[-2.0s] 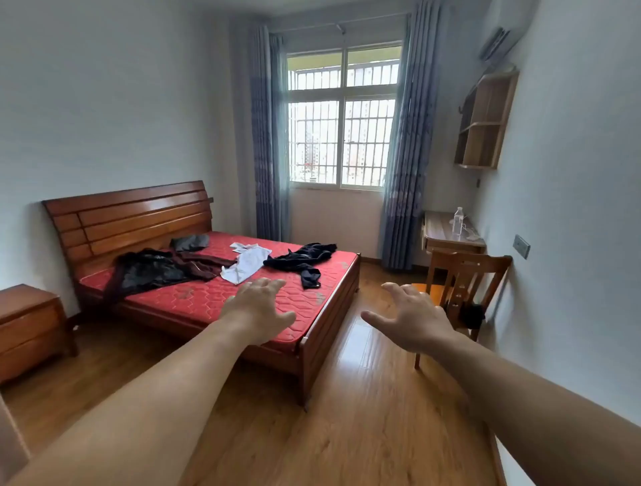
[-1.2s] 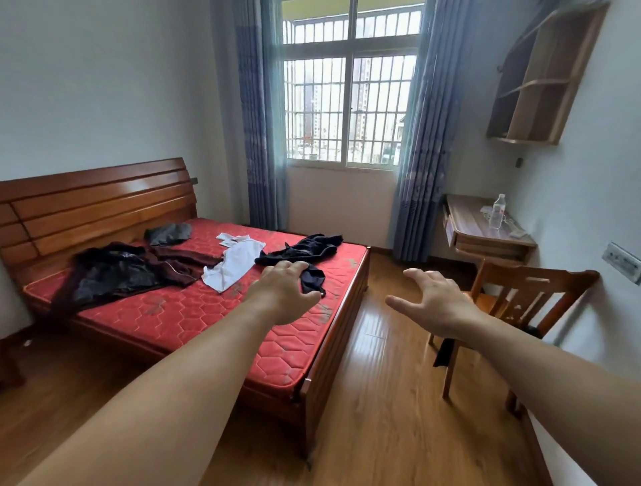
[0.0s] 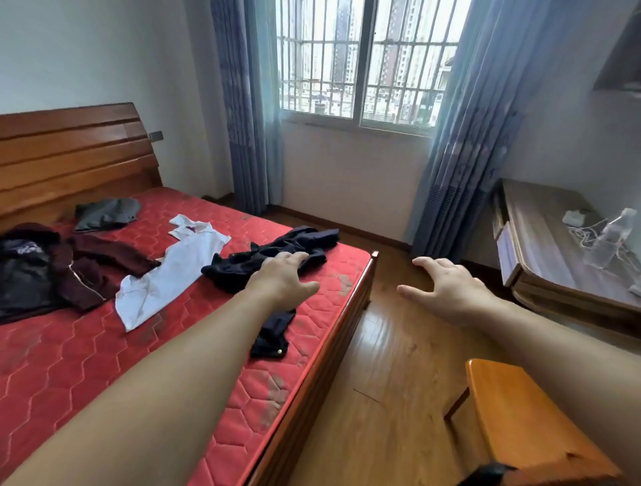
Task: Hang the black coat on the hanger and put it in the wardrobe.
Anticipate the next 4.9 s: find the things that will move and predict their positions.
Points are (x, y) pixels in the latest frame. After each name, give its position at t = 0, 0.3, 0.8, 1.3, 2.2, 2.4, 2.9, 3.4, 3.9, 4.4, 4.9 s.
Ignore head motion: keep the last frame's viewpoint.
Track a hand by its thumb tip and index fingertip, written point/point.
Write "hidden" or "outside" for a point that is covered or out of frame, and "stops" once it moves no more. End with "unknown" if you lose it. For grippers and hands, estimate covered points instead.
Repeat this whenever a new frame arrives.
black coat: (272, 252) (272, 252) (272, 252) (272, 252) (282, 257) (285, 256) (287, 256) (294, 230) (285, 184) (285, 160) (296, 164)
left hand: (318, 280)/(305, 248) (351, 236)/(339, 216) (332, 199)/(319, 189) (294, 218)/(282, 216) (286, 261)/(275, 262) (290, 260)/(278, 256) (284, 257)/(284, 264) (272, 229)/(271, 228) (279, 138)/(279, 136) (280, 93)/(285, 104) (287, 84)/(290, 92)
right hand: (395, 282)/(413, 254) (402, 224)/(412, 213) (369, 187)/(372, 182) (322, 206)/(322, 203) (289, 263)/(289, 264) (305, 266)/(306, 266) (301, 260)/(296, 259) (288, 230)/(291, 233) (272, 154)/(275, 157) (280, 96)/(284, 100) (297, 143)/(290, 139)

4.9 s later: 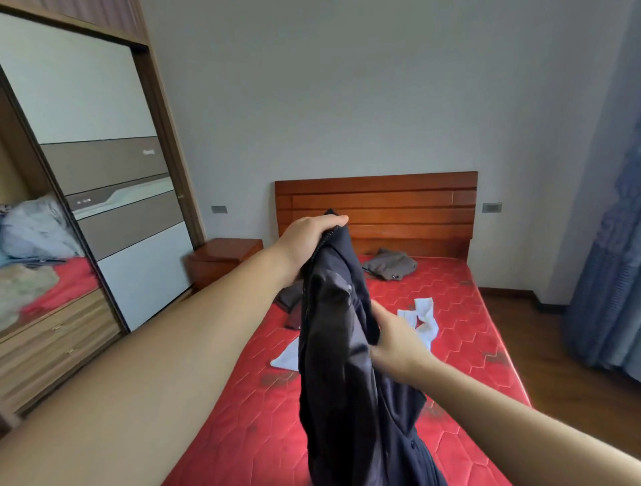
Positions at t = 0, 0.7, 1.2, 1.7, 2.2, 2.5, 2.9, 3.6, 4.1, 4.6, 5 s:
black coat: (351, 371) (311, 382) (323, 360) (238, 350) (165, 352) (133, 342) (4, 403) outside outside outside outside
left hand: (353, 221)/(351, 238) (221, 325)/(248, 313) (295, 300)/(293, 305) (242, 195)/(246, 201) (109, 210)/(115, 219) (5, 181)/(5, 205) outside outside outside outside outside
right hand: (347, 338)/(348, 321) (356, 274)/(335, 280) (334, 254)/(329, 258) (284, 299)/(291, 298) (250, 252)/(242, 260) (192, 213)/(194, 230) (5, 266)/(59, 258) outside outside outside outside

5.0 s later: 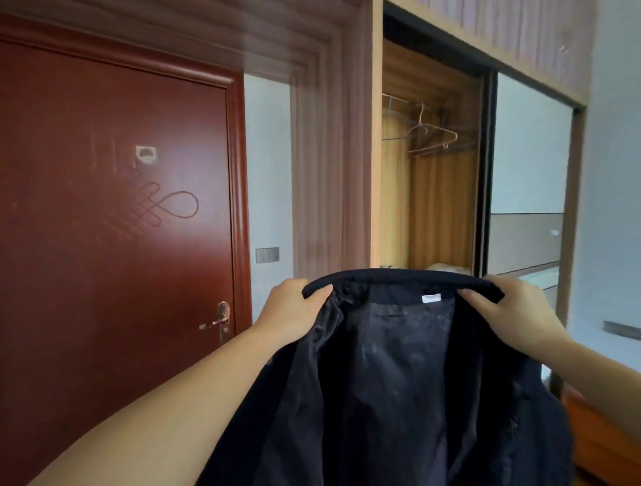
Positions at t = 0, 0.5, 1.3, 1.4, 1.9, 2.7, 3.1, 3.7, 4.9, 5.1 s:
black coat: (396, 386) (446, 303) (451, 228) (445, 220) (413, 196) (370, 188) (367, 183) (367, 191) (438, 238) (440, 252)
blue wire hanger: hidden hidden (358, 119) (358, 119) (358, 119) (357, 116) (351, 116) (367, 119) (438, 236) (437, 241)
left hand: (326, 281)/(310, 306) (409, 239)/(409, 252) (425, 185)/(427, 195) (422, 182)/(422, 192) (398, 164)/(400, 170) (366, 154)/(364, 162) (358, 153)/(362, 160) (361, 163)/(363, 168) (440, 186)/(438, 190) (441, 206)/(434, 210)
right hand: (459, 292)/(464, 295) (493, 261)/(492, 266) (477, 196)/(472, 203) (472, 192)/(465, 199) (427, 176)/(422, 183) (383, 128)/(381, 134) (376, 107)/(369, 109) (392, 136)/(389, 144) (446, 213)/(444, 214) (446, 217)/(447, 224)

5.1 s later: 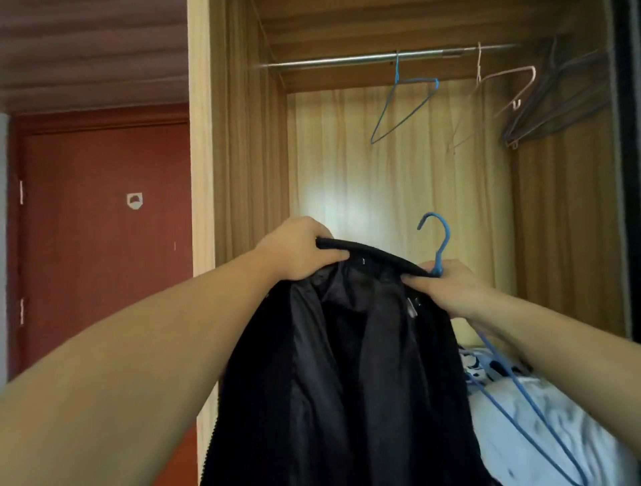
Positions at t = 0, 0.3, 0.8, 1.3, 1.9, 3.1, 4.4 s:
black coat: (346, 376) (339, 472) outside outside outside outside outside
blue wire hanger: (456, 326) (461, 328) (483, 452) outside (434, 485) (398, 411) (363, 408)
left hand: (351, 251)/(334, 262) (289, 356)/(290, 351) (363, 386)/(356, 392) (346, 371)/(348, 369) (368, 397)/(379, 404) (369, 391)/(368, 382) (308, 404)/(308, 382)
right hand: (401, 278)/(410, 295) (388, 293)/(380, 296) (453, 385)/(443, 398) (536, 474)/(525, 484) (414, 434)/(410, 443) outside (433, 400)/(416, 396)

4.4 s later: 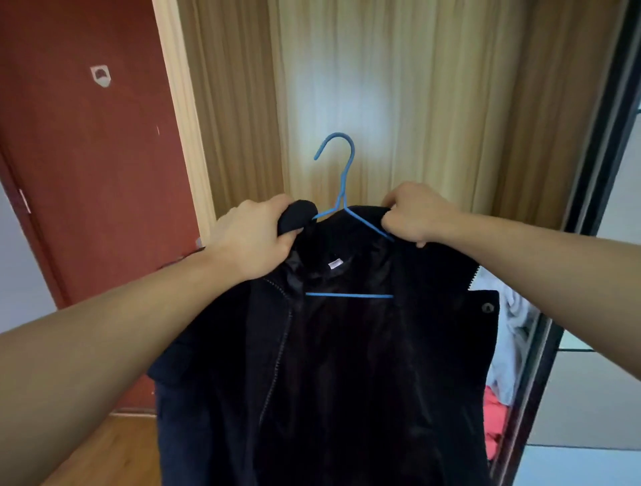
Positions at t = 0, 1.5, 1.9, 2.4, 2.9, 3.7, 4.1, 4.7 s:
black coat: (330, 356) (368, 365) (386, 367) (401, 359) (432, 354) (441, 316) (455, 314) (498, 223)
blue wire hanger: (346, 248) (380, 249) (391, 249) (398, 247) (393, 243) (422, 160) (423, 162) (468, 33)
left hand: (297, 224)/(297, 211) (261, 240)/(263, 252) (284, 237)/(280, 260) (307, 235)/(311, 218) (367, 213)/(378, 199) (402, 106)/(388, 119) (404, 110)/(388, 129) (446, 127)/(427, 155)
right hand: (397, 224)/(385, 226) (362, 196)/(403, 212) (370, 196)/(406, 210) (372, 195)/(406, 208) (381, 194)/(397, 198) (511, 182)/(523, 223) (486, 157)/(521, 200) (527, 19)/(524, 45)

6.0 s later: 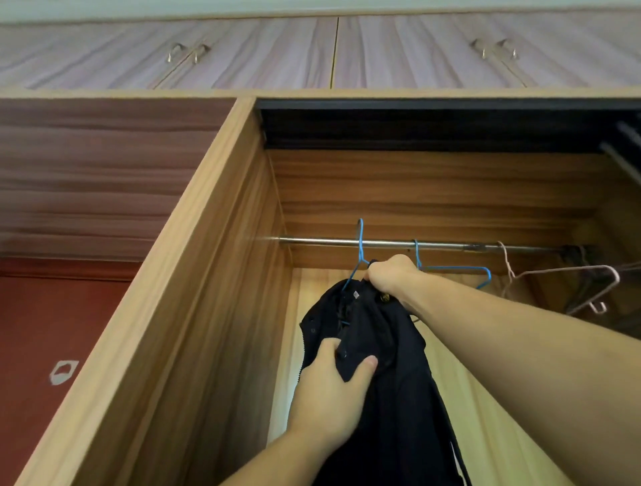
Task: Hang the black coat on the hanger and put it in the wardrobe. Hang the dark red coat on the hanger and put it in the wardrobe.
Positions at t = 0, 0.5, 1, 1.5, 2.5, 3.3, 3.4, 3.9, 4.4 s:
black coat: (381, 386) (361, 363) (340, 373) (319, 365) (318, 426) outside outside hidden hidden
blue wire hanger: (361, 276) (336, 268) (321, 274) (304, 274) (311, 263) (311, 263) hidden hidden hidden
left hand: (373, 353)/(356, 347) (350, 336)/(330, 319) (331, 336)/(318, 335) (310, 335)/(301, 341) (292, 304)/(306, 322) unknown
right hand: (369, 273)/(367, 279) (346, 268)/(346, 271) (330, 279)/(330, 280) (308, 281)/(310, 284) (325, 275)/(342, 271) unknown

